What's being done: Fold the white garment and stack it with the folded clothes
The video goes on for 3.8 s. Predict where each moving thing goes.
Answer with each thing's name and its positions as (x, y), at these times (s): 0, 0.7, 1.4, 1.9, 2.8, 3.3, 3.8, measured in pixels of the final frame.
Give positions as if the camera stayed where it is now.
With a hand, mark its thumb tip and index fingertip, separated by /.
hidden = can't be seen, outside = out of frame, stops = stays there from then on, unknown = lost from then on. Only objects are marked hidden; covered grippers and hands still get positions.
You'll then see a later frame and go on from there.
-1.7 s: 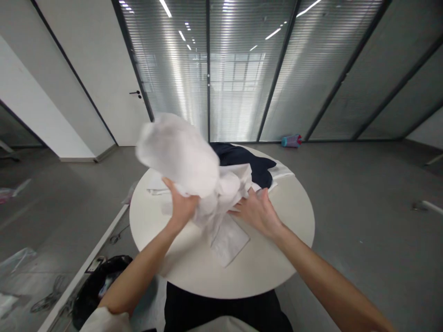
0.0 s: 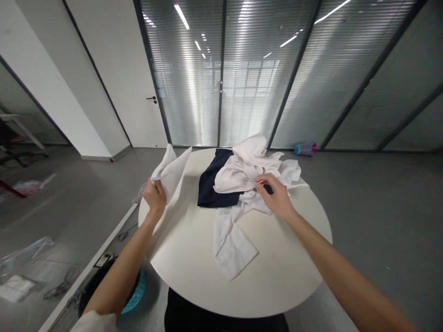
white garment: hidden (229, 217) (230, 232) (229, 232) (227, 247) (227, 253) (233, 253)
right hand: (256, 182)/(254, 180) (273, 216)/(270, 205) (271, 220)/(262, 207) (276, 229)/(270, 220) (242, 194)/(235, 177) (233, 201)/(233, 205) (327, 180)/(312, 179)

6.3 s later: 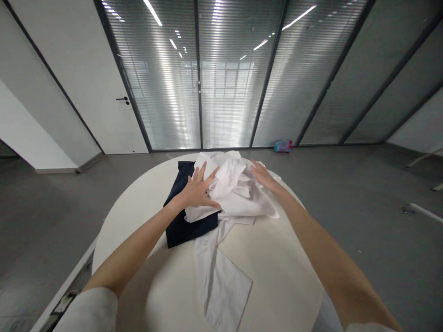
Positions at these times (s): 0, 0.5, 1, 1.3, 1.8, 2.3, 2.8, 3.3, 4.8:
crumpled off-white shirt: (201, 211) (159, 206) (149, 199) (143, 195) (132, 189) stops
white garment: (237, 186) (186, 176) (170, 174) (173, 173) (173, 176) (168, 174) stops
navy blue garment: (183, 210) (147, 208) (123, 193) (123, 195) (117, 192) (112, 201) stops
white long-sleeved shirt: (216, 249) (180, 233) (145, 225) (145, 225) (145, 225) (144, 219) (127, 225) (120, 232) (120, 232)
left hand: (219, 208)/(216, 169) (174, 197)/(177, 172) (152, 188)/(155, 169) (160, 162)/(158, 154) (172, 173)/(168, 158) (161, 253)/(166, 237) (123, 249)/(118, 253) (206, 264)/(215, 237) (200, 265)/(210, 236)

